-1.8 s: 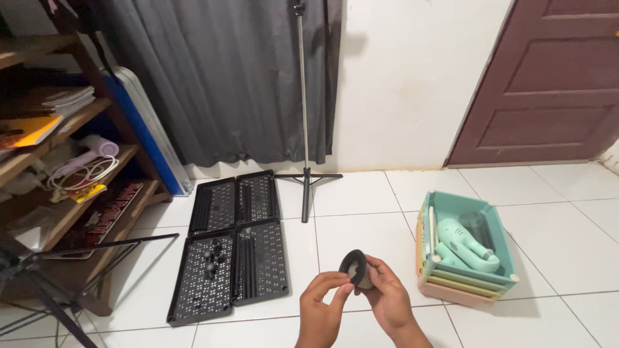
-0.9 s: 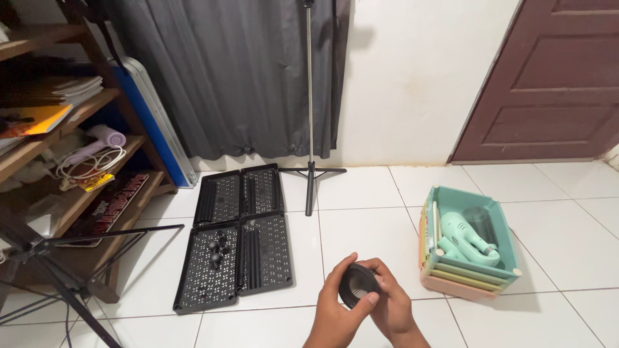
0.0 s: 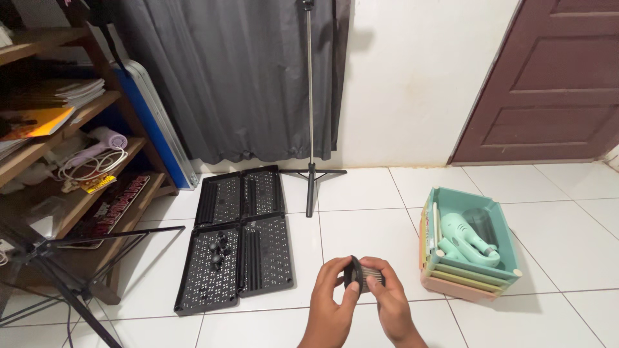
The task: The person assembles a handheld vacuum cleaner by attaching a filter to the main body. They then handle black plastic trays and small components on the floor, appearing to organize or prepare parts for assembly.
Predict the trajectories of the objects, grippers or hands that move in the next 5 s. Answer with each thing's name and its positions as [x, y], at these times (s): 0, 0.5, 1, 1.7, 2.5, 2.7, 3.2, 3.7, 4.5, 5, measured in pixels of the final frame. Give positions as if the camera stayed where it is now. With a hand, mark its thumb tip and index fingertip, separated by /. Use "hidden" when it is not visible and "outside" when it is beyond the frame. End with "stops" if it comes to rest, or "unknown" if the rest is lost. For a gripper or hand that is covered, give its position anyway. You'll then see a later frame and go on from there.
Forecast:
pleated vacuum filter with black rim: [363, 276] [352, 291] [339, 293] [343, 296] [354, 288] [355, 287] [369, 291] [363, 295] [349, 300] [357, 290]
left hand: [354, 286]/[350, 261] [334, 274]/[336, 271] [324, 271]/[334, 279] [325, 274]/[330, 276] [315, 272]/[325, 266] [312, 271]/[322, 265] [351, 308]/[349, 278] [352, 315]/[342, 282] [348, 289]/[339, 286] [354, 298]/[345, 279]
right hand: [371, 279]/[362, 264] [351, 299]/[346, 282] [338, 312]/[334, 307] [337, 311]/[344, 281] [376, 286]/[357, 272] [377, 286]/[359, 272] [387, 293]/[367, 279] [379, 294]/[359, 283] [374, 293]/[351, 284] [382, 283]/[362, 273]

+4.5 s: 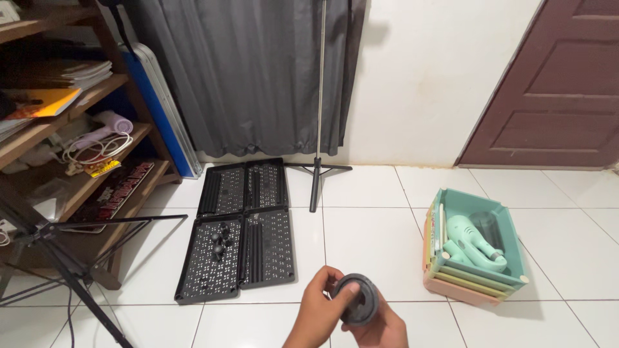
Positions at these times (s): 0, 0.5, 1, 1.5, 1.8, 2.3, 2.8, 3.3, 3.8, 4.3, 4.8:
pleated vacuum filter with black rim: [355, 299] [361, 288] [365, 284] [399, 295] [407, 331] [346, 317] [285, 303] [321, 278] [344, 305] [396, 280] [501, 243]
left hand: [355, 288]/[345, 284] [361, 297]/[351, 278] [323, 276]/[330, 278] [303, 291]/[309, 289] [294, 296]/[301, 295] [281, 302]/[286, 299] [266, 301]/[268, 297] [273, 298]/[278, 297] [274, 304]/[283, 305] [390, 310]/[377, 290] [350, 305]/[348, 297]
right hand: [380, 293]/[356, 282] [388, 283]/[367, 272] [390, 282]/[375, 272] [398, 295]/[408, 288] [413, 328]/[420, 326] [351, 330]/[357, 319] [290, 323]/[288, 313] [325, 293]/[328, 282] [354, 314]/[348, 302] [401, 280]/[406, 280] [508, 242]/[510, 243]

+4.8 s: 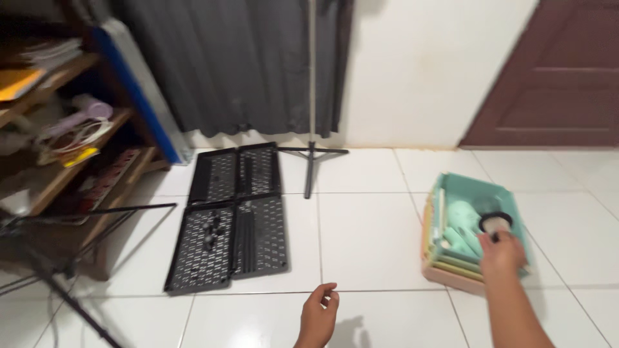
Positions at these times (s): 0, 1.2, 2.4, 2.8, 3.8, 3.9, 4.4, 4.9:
pleated vacuum filter with black rim: [496, 226] hidden [475, 223] stops
black perforated plastic tray: [203, 247] [203, 247] [269, 289] [272, 289] [268, 276] stops
black perforated plastic tray: [258, 236] [258, 236] [331, 277] [333, 276] [335, 269] stops
left hand: [337, 293]/[335, 284] [239, 294]/[233, 272] [317, 335]/[315, 322] [306, 339]/[312, 327] [312, 330]/[312, 317] [311, 328]/[313, 318] [310, 327]/[316, 320] [315, 325]/[314, 313]
right hand: [503, 224]/[506, 225] [271, 296]/[261, 269] [345, 338]/[342, 322] [344, 331]/[338, 317] [332, 325]/[330, 316] [332, 325]/[330, 314] [329, 314]/[332, 313] [336, 297]/[339, 293]

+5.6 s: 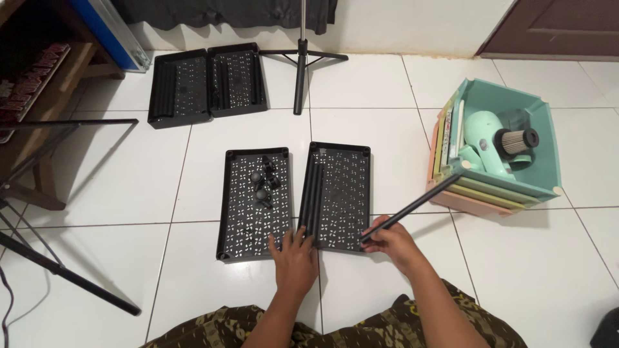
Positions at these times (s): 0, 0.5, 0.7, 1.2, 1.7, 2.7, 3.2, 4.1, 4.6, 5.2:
black perforated plastic tray: [256, 204] [256, 204] [256, 204] [254, 203] [256, 204] [257, 205] [264, 213] [261, 212] [262, 213] [270, 215]
black perforated plastic tray: [337, 197] [337, 197] [336, 198] [338, 197] [339, 197] [337, 199] [337, 198] [339, 198] [348, 197] [350, 214]
black plastic rod: [410, 208] [377, 210] [377, 213] [370, 211] [390, 226] [371, 214] [371, 212] [330, 207] [330, 207] [334, 219]
left hand: [313, 251]/[310, 238] [311, 253]/[308, 241] [309, 254]/[310, 244] [313, 253]/[317, 246] [315, 256]/[309, 244] [295, 260]/[291, 231] [303, 261]/[302, 234] [294, 266]/[289, 242] [295, 265]/[290, 241] [311, 257]/[301, 240]
right hand: [375, 235]/[376, 227] [355, 248]/[355, 241] [352, 251]/[351, 243] [350, 251]/[351, 244] [355, 240]/[356, 229] [345, 229]/[350, 231] [343, 235]/[363, 215] [336, 254]/[339, 236] [346, 251]/[341, 247] [328, 253]/[343, 228]

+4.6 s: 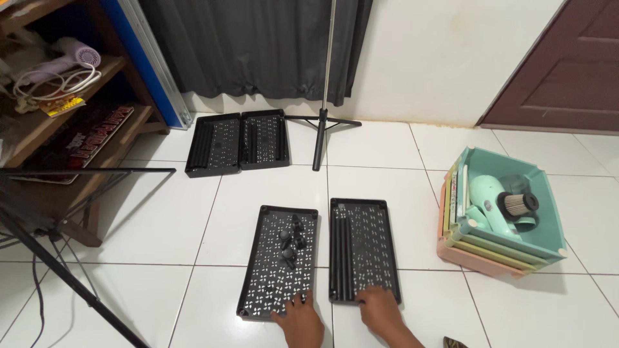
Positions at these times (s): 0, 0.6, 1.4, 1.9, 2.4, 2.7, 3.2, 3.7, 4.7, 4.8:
black perforated plastic tray: [280, 262] [289, 263] [288, 261] [289, 262] [289, 263] [290, 261] [294, 268] [304, 273] [316, 274] [319, 271]
black perforated plastic tray: [364, 249] [365, 265] [364, 263] [366, 262] [367, 262] [367, 260] [373, 242] stops
black plastic rod: [350, 257] [351, 269] [352, 258] [354, 256] [353, 256] [360, 247] stops
left hand: [311, 317]/[306, 292] [326, 309]/[318, 291] [333, 314]/[332, 294] [333, 314]/[334, 294] [335, 315]/[334, 293] [331, 316]/[315, 283] [335, 326]/[326, 297] [326, 328]/[339, 311] [305, 288]/[286, 272] [298, 278]/[273, 270]
right hand: [362, 305]/[357, 301] [344, 306]/[359, 280] [343, 300]/[355, 275] [341, 306]/[338, 291] [344, 305]/[346, 290] [335, 311]/[339, 287] [353, 293]/[350, 274] [344, 306]/[336, 292] [355, 299]/[358, 286] [362, 295]/[364, 281]

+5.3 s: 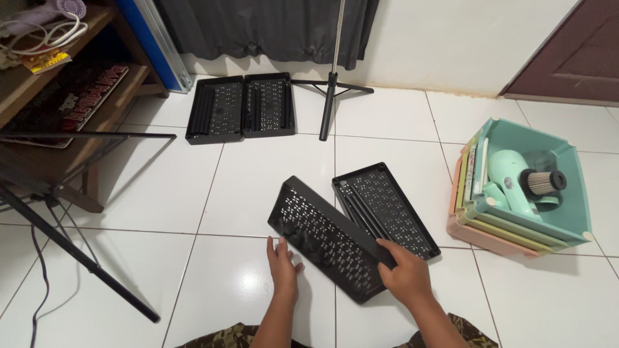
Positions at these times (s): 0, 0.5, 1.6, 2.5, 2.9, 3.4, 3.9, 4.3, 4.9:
black perforated plastic tray: [329, 240] [324, 238] [321, 238] [303, 219] [304, 217] [305, 209] [306, 210] [309, 211] [314, 206]
bunch of black caster wheels: [302, 240] [294, 245] [320, 265] [306, 281] stops
black caster wheel: hidden hidden hidden hidden [325, 280] [356, 262] [369, 255] [374, 252] [368, 249]
left hand: [283, 239]/[270, 239] [303, 245]/[288, 236] [326, 274]/[326, 260] [312, 250]/[306, 239] [307, 251]/[294, 238] [298, 243]/[281, 236] [296, 243]/[284, 235] [293, 243]/[281, 232] [305, 239]/[300, 228]
right hand: [381, 263]/[381, 239] [387, 266]/[373, 244] [385, 268]/[370, 244] [320, 312]/[316, 296] [329, 302]/[319, 286] [357, 274]/[355, 249] [368, 263]/[371, 243] [372, 259]/[375, 240] [360, 253]/[371, 239]

